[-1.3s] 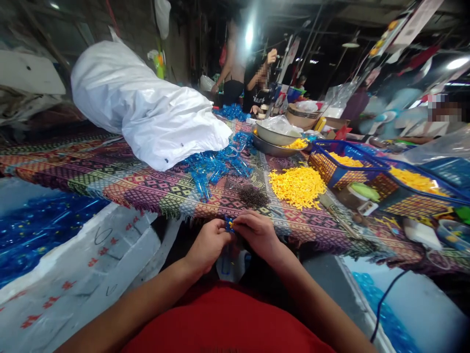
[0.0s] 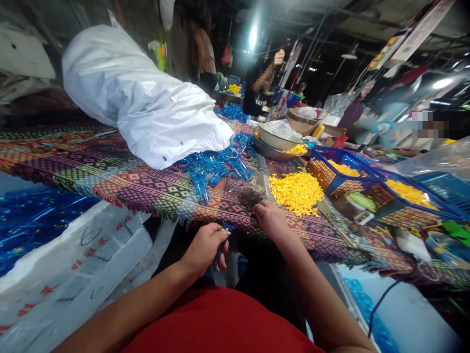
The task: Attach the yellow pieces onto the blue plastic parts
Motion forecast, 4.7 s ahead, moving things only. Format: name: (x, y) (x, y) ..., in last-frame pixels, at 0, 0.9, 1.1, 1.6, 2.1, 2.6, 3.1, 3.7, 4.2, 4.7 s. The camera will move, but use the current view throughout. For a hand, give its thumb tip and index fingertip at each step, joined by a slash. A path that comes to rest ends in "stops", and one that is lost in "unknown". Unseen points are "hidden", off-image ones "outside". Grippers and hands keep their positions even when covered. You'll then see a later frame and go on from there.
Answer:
translucent blue plastic part: (221, 243) (221, 243) (222, 242) (231, 226) stops
right hand: (254, 210)/(255, 214) (254, 216)/(252, 219) (250, 219)/(249, 221) (241, 231)/(242, 233) (239, 235)/(238, 232) (239, 235)/(239, 236) (238, 232)/(236, 237) (238, 233)/(235, 237) (238, 233)/(234, 235) (237, 232)/(233, 233)

